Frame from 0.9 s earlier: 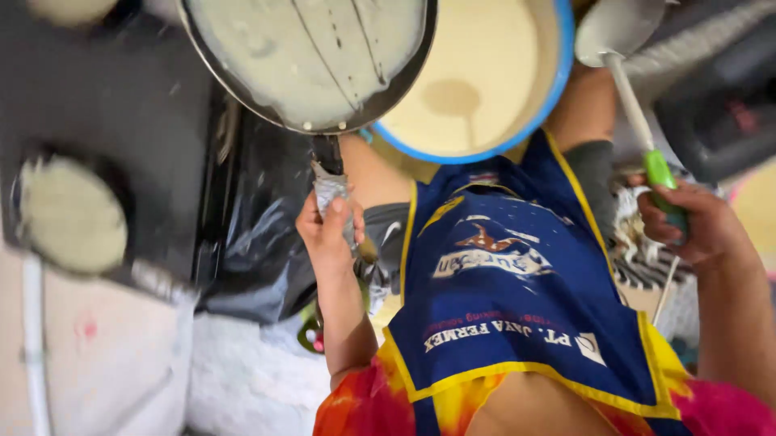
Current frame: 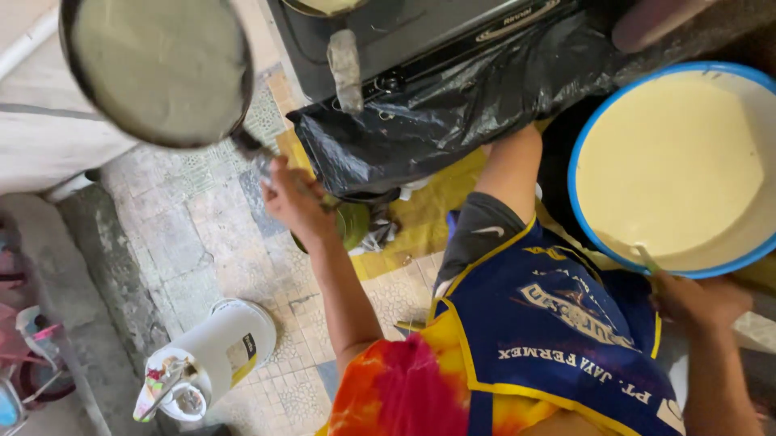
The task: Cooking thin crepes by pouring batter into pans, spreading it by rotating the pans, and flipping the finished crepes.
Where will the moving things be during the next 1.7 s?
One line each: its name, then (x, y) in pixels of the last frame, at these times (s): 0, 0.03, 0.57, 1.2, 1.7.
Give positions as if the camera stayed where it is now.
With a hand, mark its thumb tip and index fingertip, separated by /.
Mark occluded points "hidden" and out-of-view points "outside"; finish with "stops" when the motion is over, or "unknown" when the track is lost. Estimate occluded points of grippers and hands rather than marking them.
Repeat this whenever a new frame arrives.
black crepe pan with wrapped handle: (158, 58) (152, 68) (173, 77) outside outside
black crepe pan with wrapped handle: (325, 4) (325, 4) (325, 4) outside outside
left hand: (282, 163)/(291, 164) (273, 166)/(281, 168) (265, 158)/(276, 160) (337, 55)/(345, 52) (429, 74)/(409, 70)
right hand: (647, 256)/(660, 300) (646, 257)/(657, 302) (382, 87)/(384, 84) (720, 121)/(668, 83) outside

